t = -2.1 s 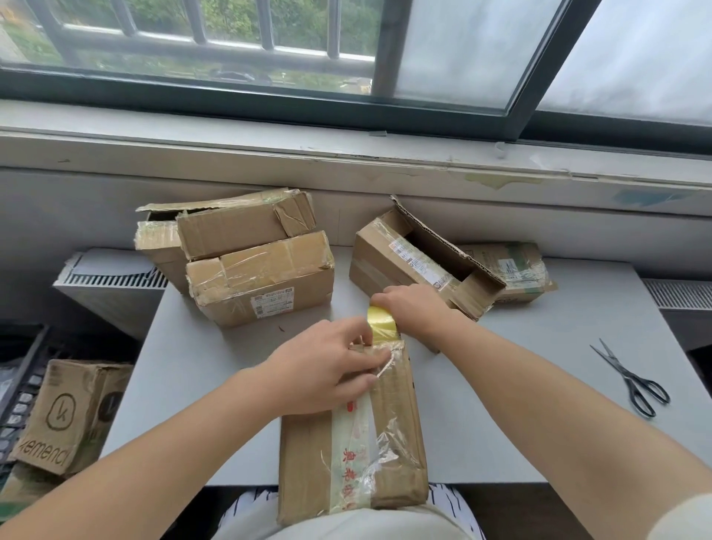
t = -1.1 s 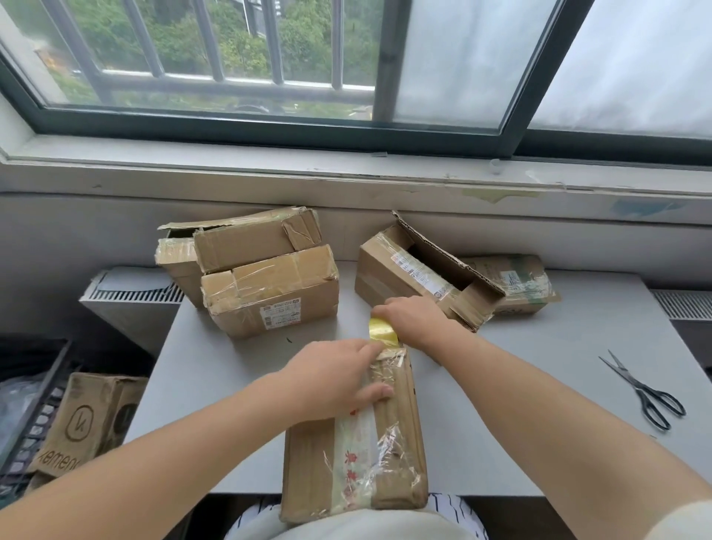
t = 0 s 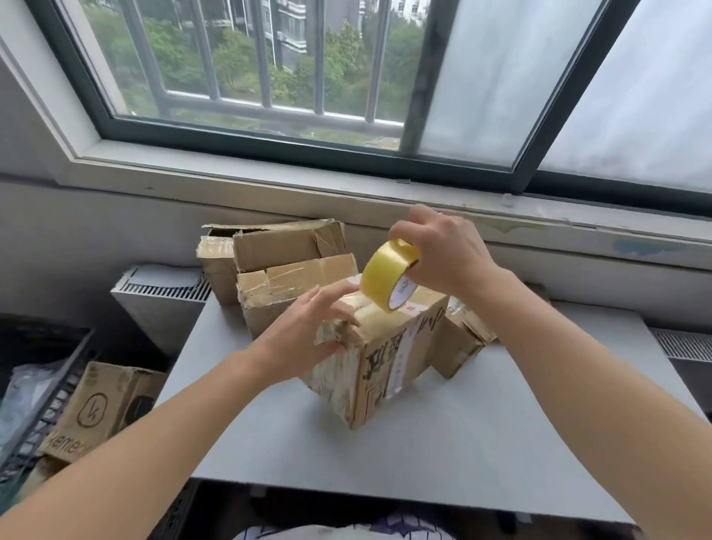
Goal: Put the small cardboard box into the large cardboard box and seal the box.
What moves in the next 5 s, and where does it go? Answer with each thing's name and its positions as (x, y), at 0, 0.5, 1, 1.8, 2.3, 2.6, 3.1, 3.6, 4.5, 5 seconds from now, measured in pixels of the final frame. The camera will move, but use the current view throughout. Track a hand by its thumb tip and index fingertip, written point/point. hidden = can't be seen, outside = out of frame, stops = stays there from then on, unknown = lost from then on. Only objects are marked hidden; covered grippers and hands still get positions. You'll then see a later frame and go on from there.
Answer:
taped cardboard box with red-lettered tape: (373, 351) (371, 363) (380, 349) (380, 349) (374, 340) (375, 340) (377, 338) (377, 337) (374, 336) (373, 341)
yellow roll of packing tape: (390, 275) (361, 319) (390, 352) (340, 332) (444, 328) (457, 326) (482, 348) (478, 349) (472, 358) (469, 363)
left hand: (341, 351)/(354, 286) (365, 364)/(318, 320) (353, 390)/(333, 332) (355, 370)/(321, 312) (349, 373)/(330, 325) (349, 373)/(330, 327) (346, 374)/(330, 326) (345, 374)/(329, 325) (423, 335)/(402, 300) (378, 352)/(350, 295)
right hand: (409, 263)/(397, 242) (377, 313)/(369, 290) (388, 354)/(382, 323) (346, 335)/(328, 306) (422, 333)/(429, 311) (433, 326)/(441, 312) (439, 341)/(465, 334) (435, 338)/(460, 334) (434, 338)/(453, 338) (430, 342)/(449, 342)

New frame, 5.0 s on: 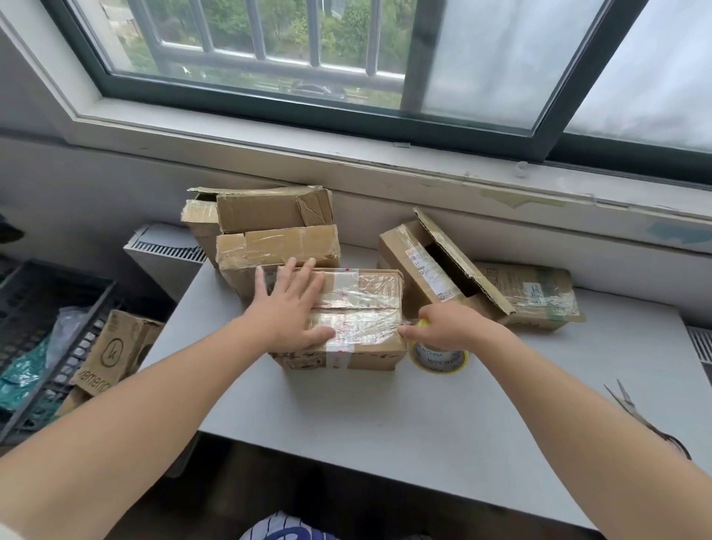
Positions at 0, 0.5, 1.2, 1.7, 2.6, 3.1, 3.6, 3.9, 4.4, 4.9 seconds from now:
taped cardboard box with red-lettered tape: (337, 318) (345, 326) (346, 339) (333, 322) (328, 332) (324, 328) (323, 326) (323, 327) (329, 329) (344, 336)
yellow roll of packing tape: (438, 350) (448, 347) (330, 260) (299, 234) (295, 251) (319, 356) (314, 364) (316, 366) (311, 392) (307, 419)
left hand: (338, 330)/(321, 268) (391, 360)/(410, 320) (295, 305)/(339, 272) (289, 269)/(306, 266) (285, 272)/(289, 287) (291, 281)/(300, 265) (289, 280)/(300, 269) (288, 282)/(304, 275) (288, 282)/(301, 274) (292, 285)/(309, 280)
right hand: (397, 324)/(423, 325) (412, 327)/(440, 332) (282, 231)/(298, 224) (283, 202)/(289, 206) (290, 224)/(289, 221) (315, 301)/(300, 292) (277, 323)/(292, 299) (279, 325)/(294, 295) (283, 360)/(299, 308) (294, 409)/(311, 345)

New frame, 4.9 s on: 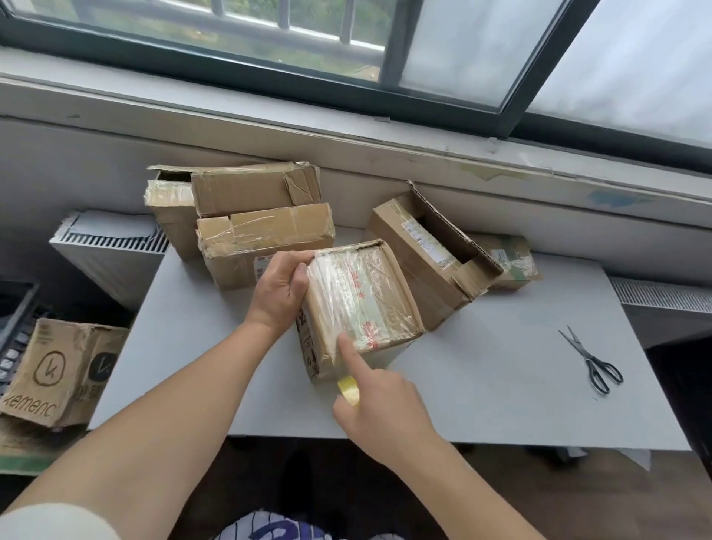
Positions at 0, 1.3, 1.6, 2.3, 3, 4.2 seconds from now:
taped cardboard box with red-lettered tape: (358, 312) (356, 313) (357, 313) (359, 311) (357, 309) (390, 362)
yellow roll of packing tape: (352, 395) (346, 397) (352, 408) (352, 395) (374, 324) (439, 396)
left hand: (301, 265)/(314, 260) (333, 272)/(313, 257) (332, 272)/(316, 260) (357, 366)/(367, 281) (368, 266)/(363, 250) (354, 290)/(357, 305)
right hand: (336, 387)/(343, 322) (332, 390)/(349, 328) (339, 422)/(354, 355) (339, 414)/(342, 353) (359, 328)/(360, 294) (419, 348)/(413, 321)

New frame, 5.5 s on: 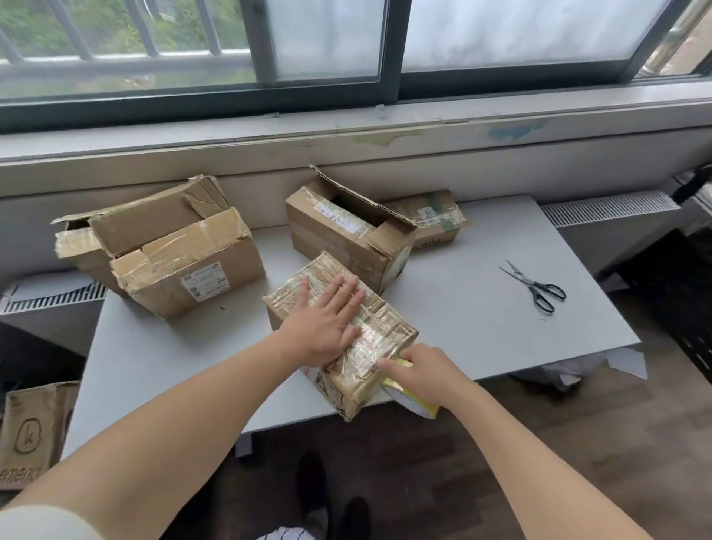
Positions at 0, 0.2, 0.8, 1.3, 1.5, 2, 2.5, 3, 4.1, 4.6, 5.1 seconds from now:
taped cardboard box with red-lettered tape: (343, 332) (342, 332) (332, 338) (313, 329) (304, 317) (283, 303) (261, 289) (268, 291) (259, 288) (266, 291) (319, 345)
yellow roll of packing tape: (409, 394) (408, 395) (406, 392) (377, 330) (336, 285) (291, 255) (287, 238) (327, 315) (331, 317) (321, 317) (286, 277)
left hand: (362, 322)/(364, 286) (372, 337)/(362, 284) (385, 377)/(354, 308) (346, 333)/(319, 265) (313, 296)/(308, 270) (277, 270)/(265, 278) (232, 260)/(238, 263) (227, 261)/(235, 264) (295, 344)/(307, 279) (285, 302)/(256, 239) (275, 295)/(280, 278)
right hand: (379, 357)/(388, 374) (382, 356)/(395, 382) (376, 356)/(403, 375) (350, 293)/(379, 309) (307, 250)/(336, 265) (263, 220)/(287, 246) (252, 201)/(286, 217) (312, 283)/(337, 295) (322, 288)/(340, 301) (314, 287)/(332, 300) (260, 236)/(298, 253)

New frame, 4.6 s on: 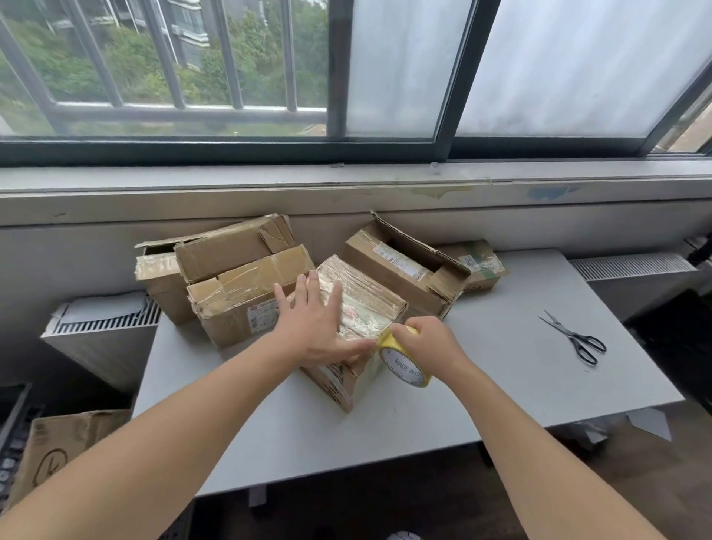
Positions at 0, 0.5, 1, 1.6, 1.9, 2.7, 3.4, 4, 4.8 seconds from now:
taped cardboard box with red-lettered tape: (350, 328) (406, 386) (397, 403) (376, 379) (375, 377) (378, 362) stops
yellow roll of packing tape: (405, 357) (387, 317) (362, 349) (331, 331) (330, 331) (477, 377) stops
left hand: (376, 341)/(337, 279) (368, 333)/(363, 317) (365, 382)/(366, 334) (337, 359)/(330, 316) (347, 365)/(335, 325) (346, 365)/(337, 313) (352, 335)/(341, 299) (379, 354)/(356, 312) (407, 348)/(379, 322)
right hand: (396, 327)/(419, 341) (364, 278)/(401, 295) (337, 319)/(357, 343) (311, 309)/(329, 328) (305, 303)/(334, 321) (441, 356)/(479, 365) (439, 354)/(473, 370) stops

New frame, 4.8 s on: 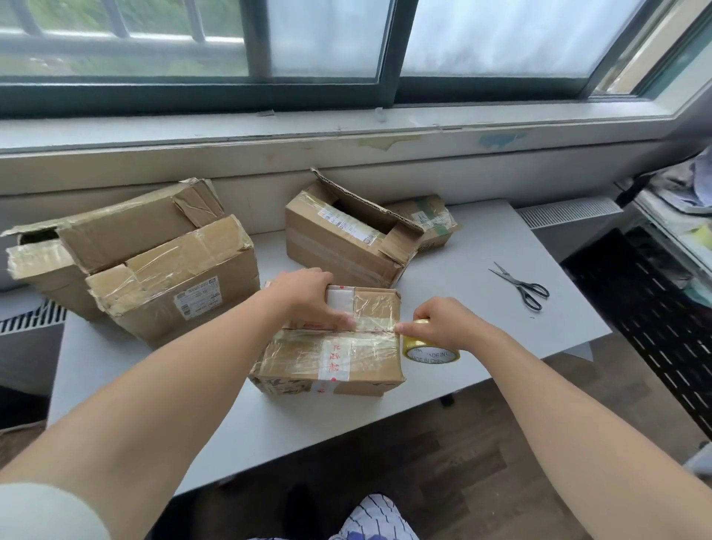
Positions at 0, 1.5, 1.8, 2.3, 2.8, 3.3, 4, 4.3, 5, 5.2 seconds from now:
taped cardboard box with red-lettered tape: (330, 340) (321, 347) (321, 346) (322, 348) (319, 346) (281, 353) (259, 354) (247, 345) (245, 345) (242, 351)
yellow roll of packing tape: (431, 345) (421, 350) (421, 351) (419, 352) (419, 333) (305, 287) (233, 298) (312, 289) (300, 292) (305, 307)
left hand: (361, 322)/(330, 296) (298, 344)/(259, 278) (298, 337)/(252, 294) (348, 335)/(308, 272) (407, 339)/(364, 280) (283, 321)/(279, 245) (238, 331)/(221, 261) (219, 336)/(202, 267) (213, 330)/(198, 268) (211, 333)/(202, 271)
right hand: (393, 323)/(427, 335) (383, 326)/(419, 336) (383, 326)/(419, 337) (382, 327)/(419, 337) (386, 312)/(418, 322) (251, 261)/(295, 270) (190, 296)/(229, 287) (258, 279)/(300, 268) (245, 273)/(298, 271) (258, 291)/(312, 286)

